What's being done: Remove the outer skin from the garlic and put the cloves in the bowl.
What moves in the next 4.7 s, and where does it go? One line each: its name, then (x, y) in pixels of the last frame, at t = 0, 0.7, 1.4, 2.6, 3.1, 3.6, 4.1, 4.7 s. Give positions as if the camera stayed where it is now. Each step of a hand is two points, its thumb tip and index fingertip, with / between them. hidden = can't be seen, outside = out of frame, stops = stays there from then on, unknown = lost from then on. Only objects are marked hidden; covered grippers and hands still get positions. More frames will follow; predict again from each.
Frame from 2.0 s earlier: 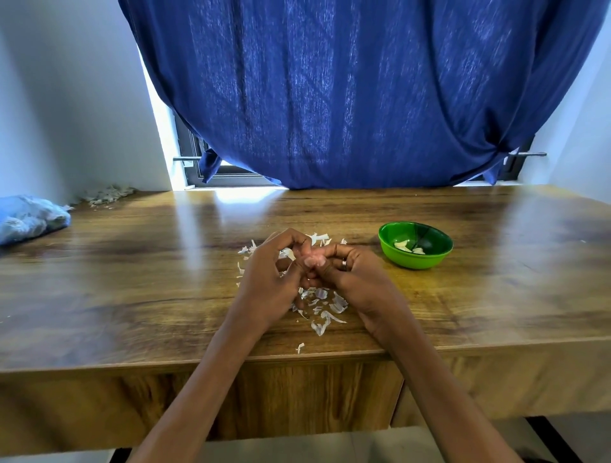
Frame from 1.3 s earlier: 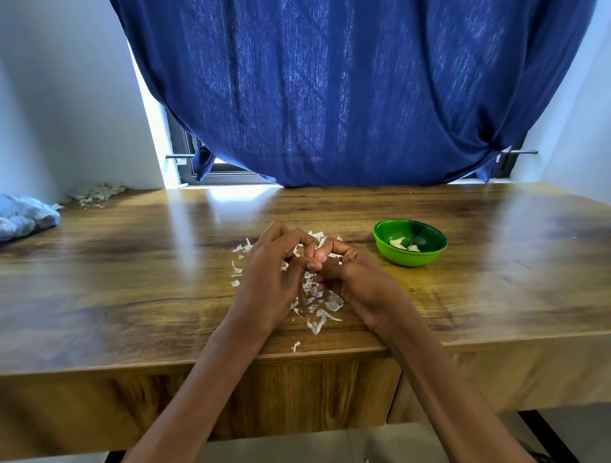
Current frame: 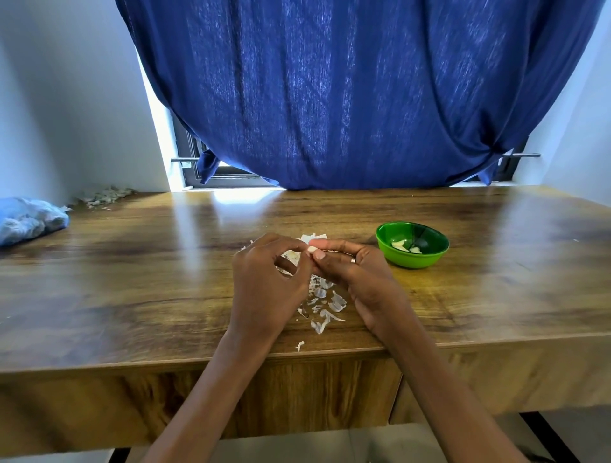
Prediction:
small garlic clove: (312, 249) (309, 262) (311, 253) (304, 256) (299, 253) (301, 252) (299, 252) (307, 253)
left hand: (306, 255)/(309, 245) (309, 266)/(306, 272) (305, 251)/(308, 242) (302, 255)/(300, 247) (292, 256)/(294, 241) (293, 256)/(294, 241) (294, 254)/(296, 243) (308, 254)/(301, 243)
right hand: (313, 258)/(311, 246) (313, 268)/(308, 260) (316, 259)/(312, 249) (302, 266)/(310, 252) (308, 261)/(304, 248) (311, 258)/(310, 248) (312, 251)/(300, 241) (307, 258)/(309, 245)

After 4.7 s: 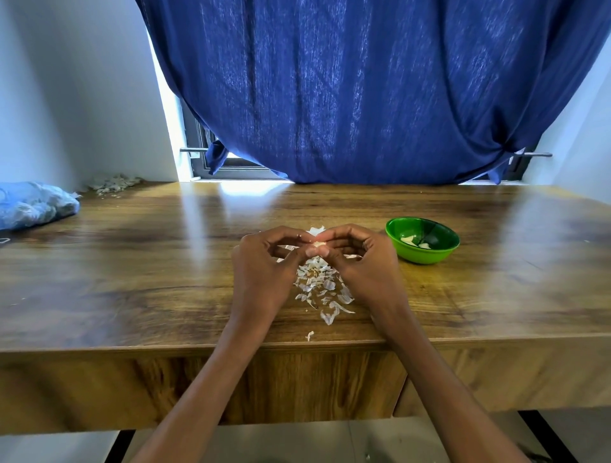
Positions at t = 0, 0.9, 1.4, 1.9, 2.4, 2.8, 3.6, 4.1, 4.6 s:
small garlic clove: (318, 244) (318, 241) (321, 242) (343, 231) hidden hidden hidden hidden hidden
garlic clove with papery skin: hidden hidden hidden (273, 241) (273, 241) (273, 241) (254, 241) (273, 220) (313, 229)
left hand: (319, 246)/(313, 235) (313, 244)/(309, 230) (312, 242)/(310, 230) (286, 245)/(304, 230) (277, 250)/(302, 239) (256, 257)/(268, 227) (241, 262)/(244, 230) (247, 256)/(251, 231) (314, 233)/(312, 215)
right hand: (318, 250)/(319, 237) (330, 240)/(321, 233) (330, 245)/(322, 233) (353, 236)/(351, 225) (425, 225)/(412, 226) (382, 212)/(369, 209) (261, 241)/(262, 239) (284, 221)/(272, 221) (315, 224)/(316, 222)

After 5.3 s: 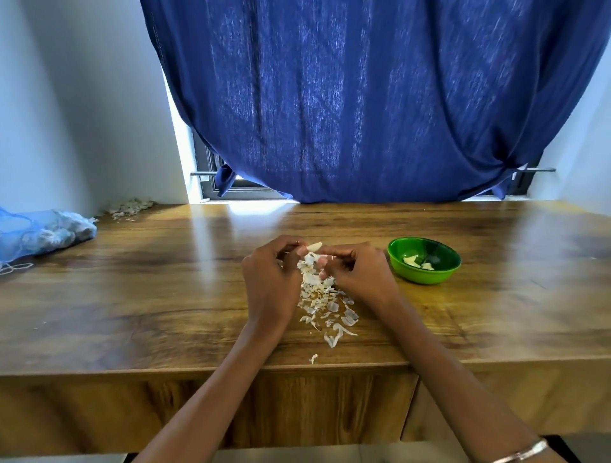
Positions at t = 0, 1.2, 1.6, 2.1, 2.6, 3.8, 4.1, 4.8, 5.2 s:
garlic clove with papery skin: (314, 247) (312, 261) (314, 260) (321, 265) (325, 255) (315, 255) (310, 258) hidden hidden
left hand: (298, 248)/(306, 242) (301, 258)/(308, 253) (322, 259)/(312, 255) (305, 262)/(320, 244) (311, 250)/(319, 245) (320, 249)/(315, 240) (305, 256)/(313, 249) (290, 260)/(307, 249) (282, 261)/(304, 245)
right hand: (320, 261)/(315, 248) (315, 262)/(311, 258) (314, 265)/(312, 261) (316, 266)/(319, 273) (317, 263)/(316, 265) (318, 258)/(313, 252) (318, 262)/(311, 257) (322, 277)/(313, 261) (319, 269)/(310, 252)

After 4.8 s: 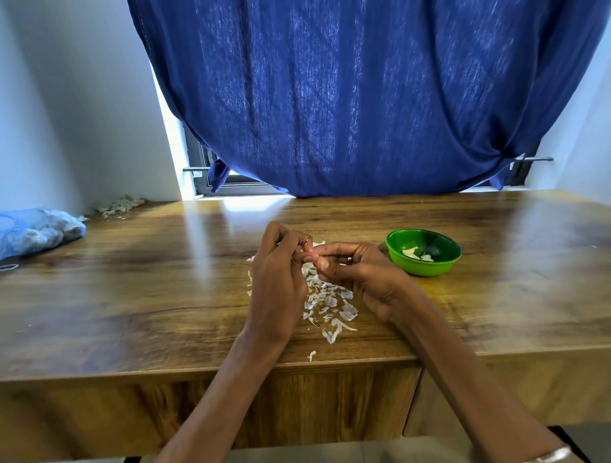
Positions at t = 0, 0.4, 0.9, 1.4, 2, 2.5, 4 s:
left hand: (285, 255)/(303, 243) (278, 256)/(300, 238) (286, 255)/(304, 241) (308, 250)/(308, 246) (313, 253)/(313, 238) (314, 250)/(311, 240) (322, 254)/(315, 253)
right hand: (319, 270)/(310, 254) (316, 262)/(307, 246) (314, 263)/(314, 254) (325, 253)/(318, 243) (329, 248)/(324, 242) (321, 251)/(311, 254) (315, 258)/(316, 253)

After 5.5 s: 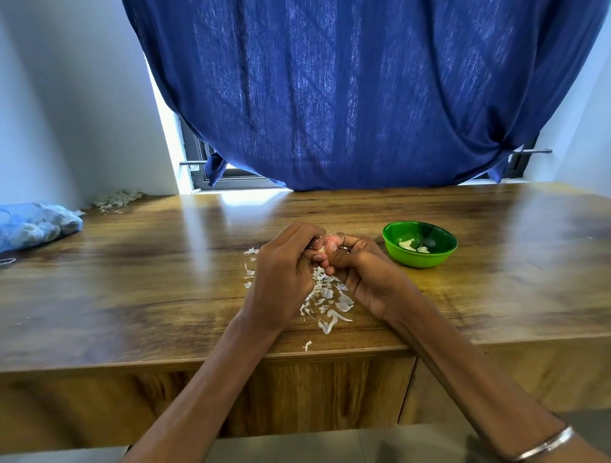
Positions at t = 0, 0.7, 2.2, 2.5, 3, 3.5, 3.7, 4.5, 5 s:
garlic clove with papery skin: hidden (328, 238) (313, 247) (314, 247) (311, 242) (316, 246) (316, 245) (314, 241) (313, 239)
left hand: (298, 250)/(317, 236) (304, 243)/(313, 241) (309, 245)/(314, 232) (311, 248)/(314, 240) (306, 243)/(309, 241) (316, 251)/(316, 250) (318, 256)/(315, 253) (305, 240)/(313, 248) (312, 243)/(307, 244)
right hand: (320, 253)/(319, 250) (329, 239)/(330, 234) (316, 255)/(314, 243) (319, 253)/(316, 238) (313, 251)/(312, 234) (318, 258)/(316, 250) (319, 262)/(316, 255) (311, 251)/(311, 232) (318, 252)/(315, 243)

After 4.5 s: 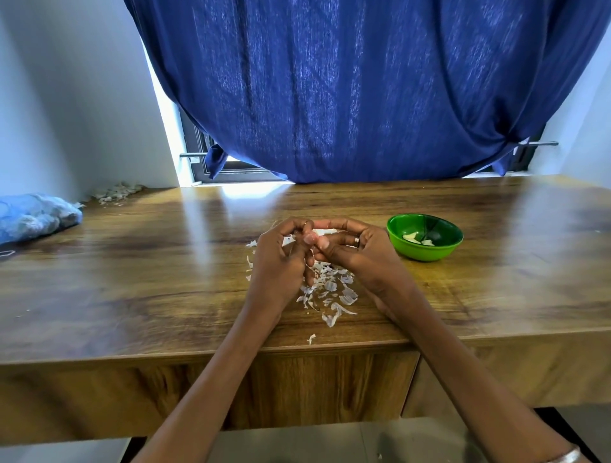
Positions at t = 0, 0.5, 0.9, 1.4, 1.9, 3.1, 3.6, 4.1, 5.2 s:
left hand: (308, 233)/(316, 240) (316, 235)/(310, 236) (314, 234)/(303, 221) (317, 230)/(306, 225) (314, 231)/(310, 225) (309, 234)/(313, 217) (314, 230)/(311, 229) (307, 233)/(312, 232) (319, 236)/(317, 230)
right hand: (315, 243)/(314, 224) (322, 244)/(318, 235) (323, 242)/(323, 234) (324, 239)/(318, 226) (323, 240)/(318, 234) (322, 244)/(322, 231) (320, 244)/(319, 231) (324, 242)/(322, 234) (328, 249)/(322, 231)

